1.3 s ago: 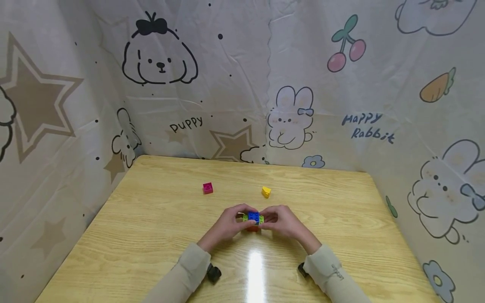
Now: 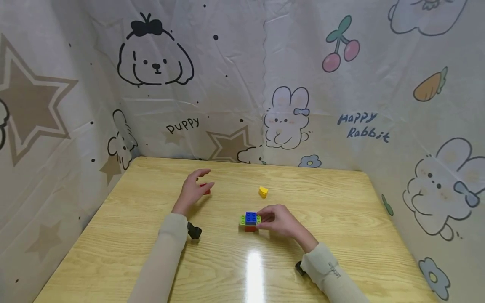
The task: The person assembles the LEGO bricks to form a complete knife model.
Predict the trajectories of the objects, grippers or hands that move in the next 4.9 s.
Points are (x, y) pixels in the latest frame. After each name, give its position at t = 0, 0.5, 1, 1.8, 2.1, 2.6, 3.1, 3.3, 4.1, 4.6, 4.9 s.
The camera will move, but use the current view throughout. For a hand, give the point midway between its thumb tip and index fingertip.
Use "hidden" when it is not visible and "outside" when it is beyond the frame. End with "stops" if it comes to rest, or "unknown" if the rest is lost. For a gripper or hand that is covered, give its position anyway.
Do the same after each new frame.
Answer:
magenta square LEGO brick: (206, 190) (204, 188) (206, 188) (226, 190) (232, 192) (238, 196) (246, 204) (248, 207) (251, 213) stops
left hand: (213, 176) (208, 183) (211, 185) (229, 188) (235, 190) (241, 194) (246, 201) (249, 204) (252, 211) stops

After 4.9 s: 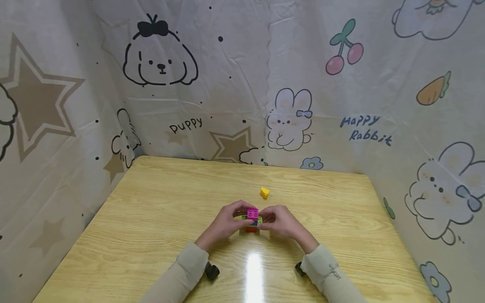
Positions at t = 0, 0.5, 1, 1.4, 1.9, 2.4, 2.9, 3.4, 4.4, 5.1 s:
yellow square LEGO brick: hidden hidden hidden hidden hidden hidden hidden (292, 224) (292, 223) (285, 210)
right hand: (256, 220) (256, 220) (256, 220) (256, 221) (257, 221) (257, 221) (258, 219) (281, 202) (286, 219) (280, 207)

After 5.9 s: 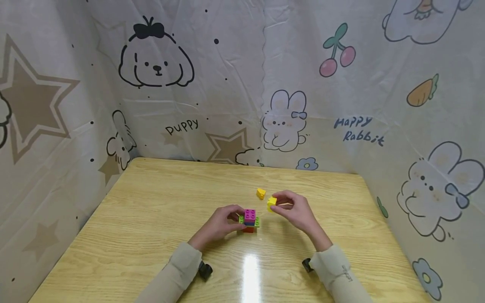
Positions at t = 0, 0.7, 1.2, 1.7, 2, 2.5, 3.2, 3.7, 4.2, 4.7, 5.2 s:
yellow square LEGO brick: (271, 203) (267, 205) (260, 207) (253, 209) stops
right hand: (270, 201) (267, 203) (260, 206) (253, 208) (252, 210) stops

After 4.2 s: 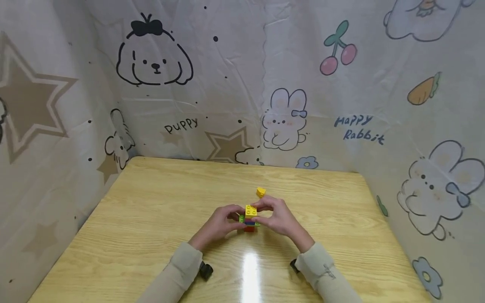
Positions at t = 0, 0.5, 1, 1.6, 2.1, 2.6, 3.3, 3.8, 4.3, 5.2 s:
small yellow sloped LEGO brick: (261, 192) (261, 192) (261, 192) (261, 192) (260, 192) (261, 192) (261, 190) (265, 183) (265, 180) (265, 186)
right hand: (251, 212) (252, 212) (251, 211) (264, 187) (259, 190) (262, 190) (259, 187) (263, 182) (265, 180) (262, 184)

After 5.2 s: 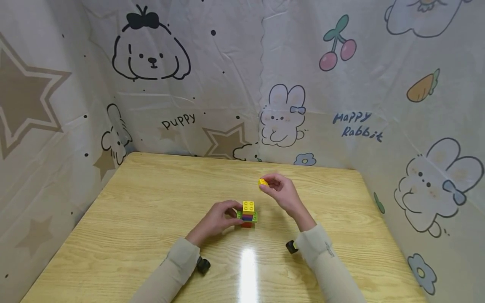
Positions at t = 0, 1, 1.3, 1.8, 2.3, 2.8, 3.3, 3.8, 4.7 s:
small yellow sloped LEGO brick: (263, 183) (255, 194) (252, 200) (249, 202) stops
right hand: (259, 181) (252, 193) (247, 199) (244, 202) stops

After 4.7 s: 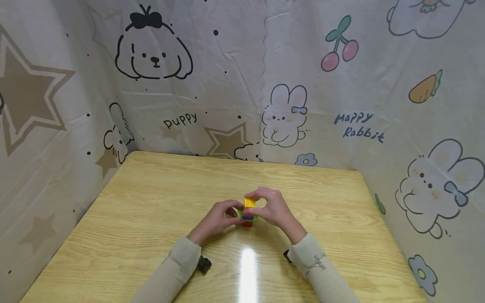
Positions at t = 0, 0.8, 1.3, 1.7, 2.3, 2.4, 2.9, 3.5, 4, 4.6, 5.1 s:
red, green and blue LEGO stack: (248, 221) (248, 221) (248, 221) (248, 221) (248, 218) (248, 217) (248, 214) (247, 211) (247, 209) stops
magenta square LEGO brick: (249, 215) (249, 215) (248, 215) (249, 215) (248, 209) (248, 207) (249, 201) (249, 197) (249, 193) stops
yellow square LEGO brick: (249, 210) (250, 210) (249, 210) (249, 210) (249, 204) (249, 202) (249, 195) (249, 191) (249, 188) stops
small yellow sloped LEGO brick: (249, 202) (250, 202) (250, 203) (250, 203) (250, 196) (250, 194) (249, 187) (249, 183) stops
left hand: (245, 213) (245, 213) (245, 213) (245, 213) (245, 208) (245, 207) (245, 200) (244, 196) (245, 194) stops
right hand: (244, 203) (250, 210) (250, 212) (250, 213) (249, 208) (249, 207) (250, 201) (251, 196) stops

